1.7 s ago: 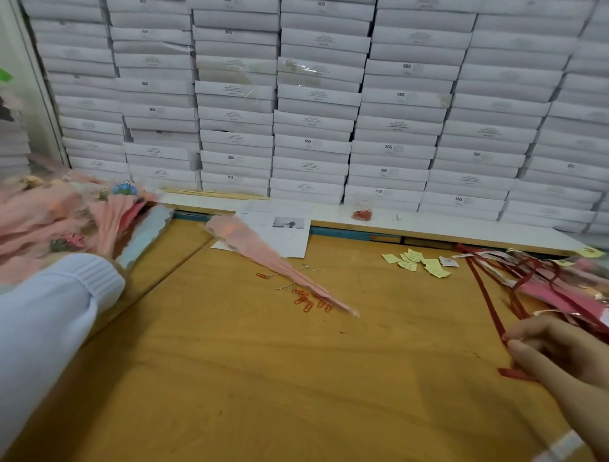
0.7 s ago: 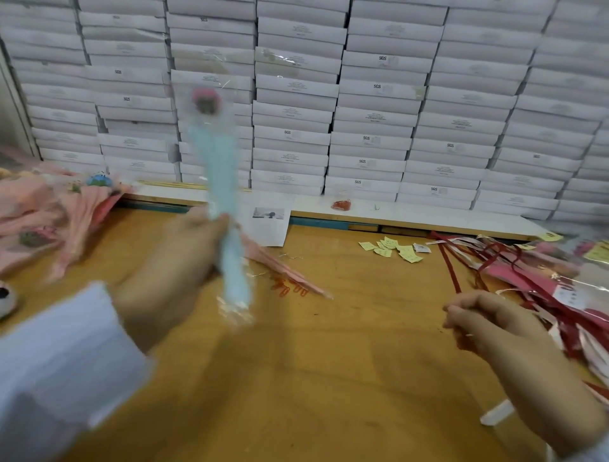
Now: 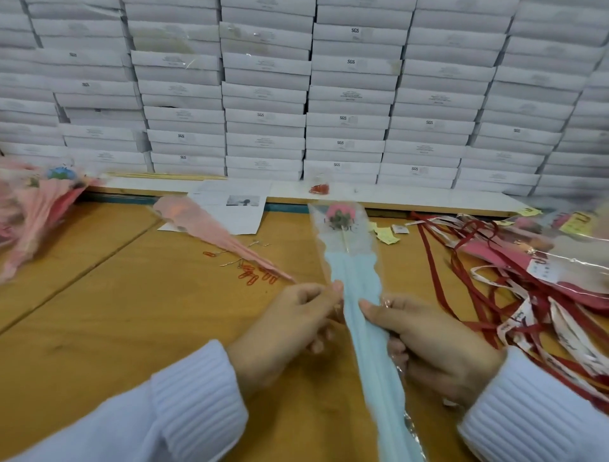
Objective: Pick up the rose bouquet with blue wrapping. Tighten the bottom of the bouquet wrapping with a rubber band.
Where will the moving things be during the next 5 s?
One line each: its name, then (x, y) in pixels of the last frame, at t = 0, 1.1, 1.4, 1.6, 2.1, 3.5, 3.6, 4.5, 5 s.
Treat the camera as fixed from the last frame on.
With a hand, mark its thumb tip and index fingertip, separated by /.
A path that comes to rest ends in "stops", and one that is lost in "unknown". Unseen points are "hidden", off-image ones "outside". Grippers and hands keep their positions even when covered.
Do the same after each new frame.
rose bouquet with blue wrapping: (366, 319) (354, 319) (356, 325) (354, 330) (359, 326) (361, 337) (363, 335) (355, 316) (376, 306)
left hand: (342, 279)/(350, 305) (355, 331)/(366, 321) (356, 331)/(354, 326) (350, 331)/(357, 332) (369, 327)/(362, 331) (377, 337)/(376, 352) (378, 340)/(369, 349) (368, 319)/(363, 321) (235, 240)/(233, 240)
right hand: (354, 306)/(354, 320) (354, 320)/(350, 327) (357, 329)/(354, 334) (349, 337)/(355, 341) (350, 329)/(351, 342) (353, 345)/(358, 353) (356, 343)/(366, 354) (346, 332)/(348, 335) (369, 317)/(369, 318)

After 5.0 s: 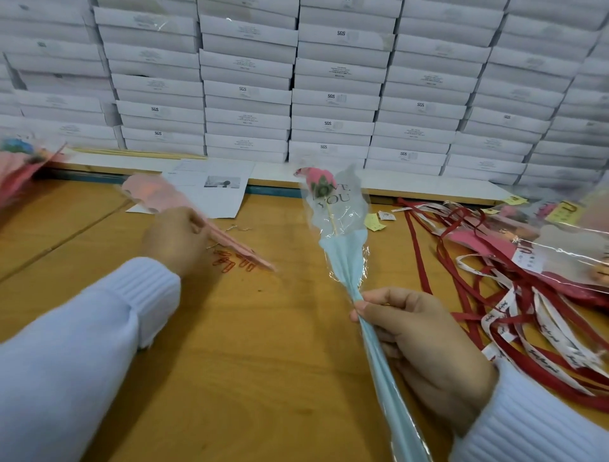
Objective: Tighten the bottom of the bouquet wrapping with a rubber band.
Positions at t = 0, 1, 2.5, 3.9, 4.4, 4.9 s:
rose bouquet with blue wrapping: (358, 297) (361, 300) (354, 316) (364, 309) (369, 304) (370, 310)
thin silver twist tie: hidden hidden (356, 314) (361, 312) (368, 305) (369, 310)
left hand: (210, 224)/(208, 224) (175, 221)/(177, 225) (359, 319)/(362, 314) (359, 312)/(376, 304) (363, 302)/(380, 297) (362, 303)/(373, 318)
right hand: (351, 308)/(350, 309) (353, 305)/(348, 306) (352, 297)/(349, 317) (357, 308)/(355, 325) (356, 296)/(353, 316) (355, 307)/(349, 313)

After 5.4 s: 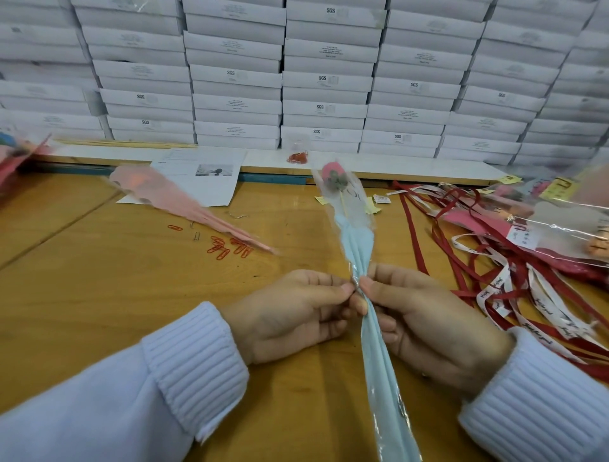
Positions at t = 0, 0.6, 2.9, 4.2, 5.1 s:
thin silver twist tie: (359, 290) (343, 291) (359, 275) (357, 276) (355, 281)
left hand: (357, 290)/(367, 304) (350, 289)/(353, 303) (349, 278)/(346, 277) (348, 270)/(341, 278) (360, 283)/(351, 301)
right hand: (351, 282)/(348, 285) (351, 284)/(333, 279) (352, 269)/(331, 261) (349, 272)/(336, 269) (354, 274)/(327, 255)

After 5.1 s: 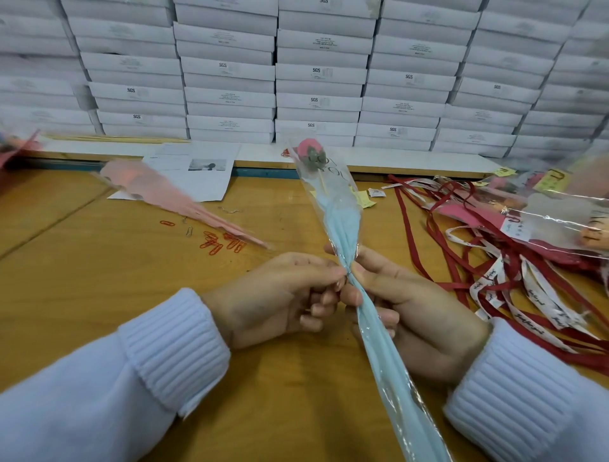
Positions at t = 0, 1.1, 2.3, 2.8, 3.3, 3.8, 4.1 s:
rose bouquet with blue wrapping: (351, 276) (353, 279) (352, 285) stops
left hand: (352, 276)/(343, 294) (347, 287)/(361, 302) (365, 301)/(377, 329) (365, 300)/(376, 328) (369, 318)/(376, 343) (374, 306)/(386, 327) (370, 306)/(378, 325)
right hand: (346, 266)/(319, 248) (347, 281)/(343, 280) (342, 287)/(350, 283) (341, 287)/(347, 285) (344, 270)/(335, 292) (347, 268)/(333, 285) (349, 264)/(331, 281)

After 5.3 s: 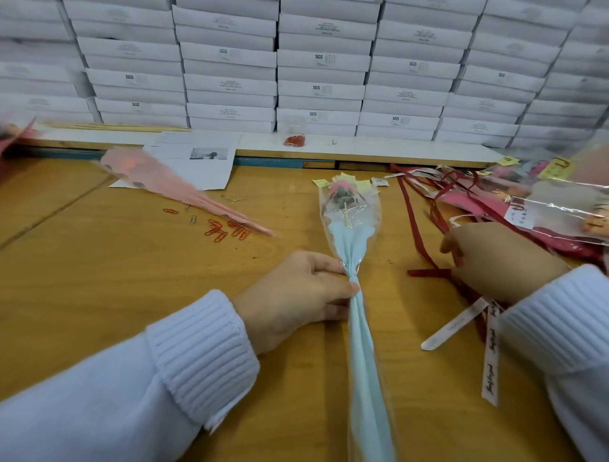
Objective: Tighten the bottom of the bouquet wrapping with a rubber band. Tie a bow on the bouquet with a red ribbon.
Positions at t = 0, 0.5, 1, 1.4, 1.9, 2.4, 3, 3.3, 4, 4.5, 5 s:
rose bouquet with blue wrapping: (354, 284) (351, 274) (363, 271) (358, 263) (348, 256) (375, 267) (342, 256) (358, 260) (362, 276) (368, 287) (368, 287)
red ribbon: (447, 273) (422, 223) (382, 259) (402, 245) (391, 261) (389, 254) (373, 232) (369, 261) (375, 272) (371, 282) (363, 284)
left hand: (361, 288)/(361, 281) (360, 279)/(357, 260) (371, 284)/(379, 266) (365, 273)/(371, 254) (355, 261)/(360, 243) (385, 280)/(396, 259) (349, 256)/(349, 244) (367, 263)/(377, 250) (369, 286)/(373, 256) (356, 278)/(341, 304) (334, 259)/(316, 278)
right hand: (453, 262)/(438, 247) (417, 222)/(409, 214) (368, 265)/(361, 263) (397, 246)/(393, 249) (390, 261)/(383, 259) (379, 247)/(369, 261) (378, 239)/(374, 249) (358, 262)/(358, 280) (361, 267)/(355, 279) (366, 268)/(369, 283) (381, 259)/(385, 274)

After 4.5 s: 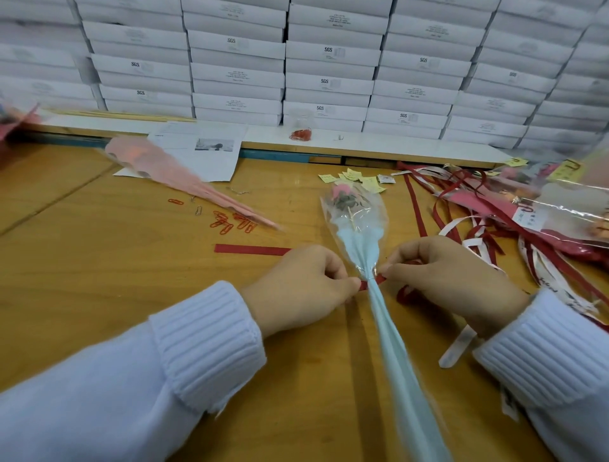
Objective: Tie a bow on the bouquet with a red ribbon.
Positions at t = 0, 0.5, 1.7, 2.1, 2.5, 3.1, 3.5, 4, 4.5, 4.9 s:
red ribbon: (379, 279) (371, 280) (360, 287) (351, 281) (351, 265) (343, 269) (353, 265) (364, 258) (360, 257) (353, 255)
left hand: (364, 275)/(348, 300) (343, 255)/(325, 273) (340, 221)/(352, 230) (347, 230)/(358, 217) (354, 263)/(366, 264) (359, 250)/(355, 256) (349, 255)/(349, 239) (354, 258)/(365, 250) (354, 254)/(354, 261) (345, 251)/(343, 259)
right hand: (374, 265)/(377, 280) (389, 256)/(393, 271) (393, 231)/(382, 231) (378, 234)/(368, 241) (360, 239)/(345, 223) (360, 236)/(354, 245) (356, 242)/(354, 251) (364, 240)/(368, 254) (359, 244)/(372, 245) (360, 251)/(353, 256)

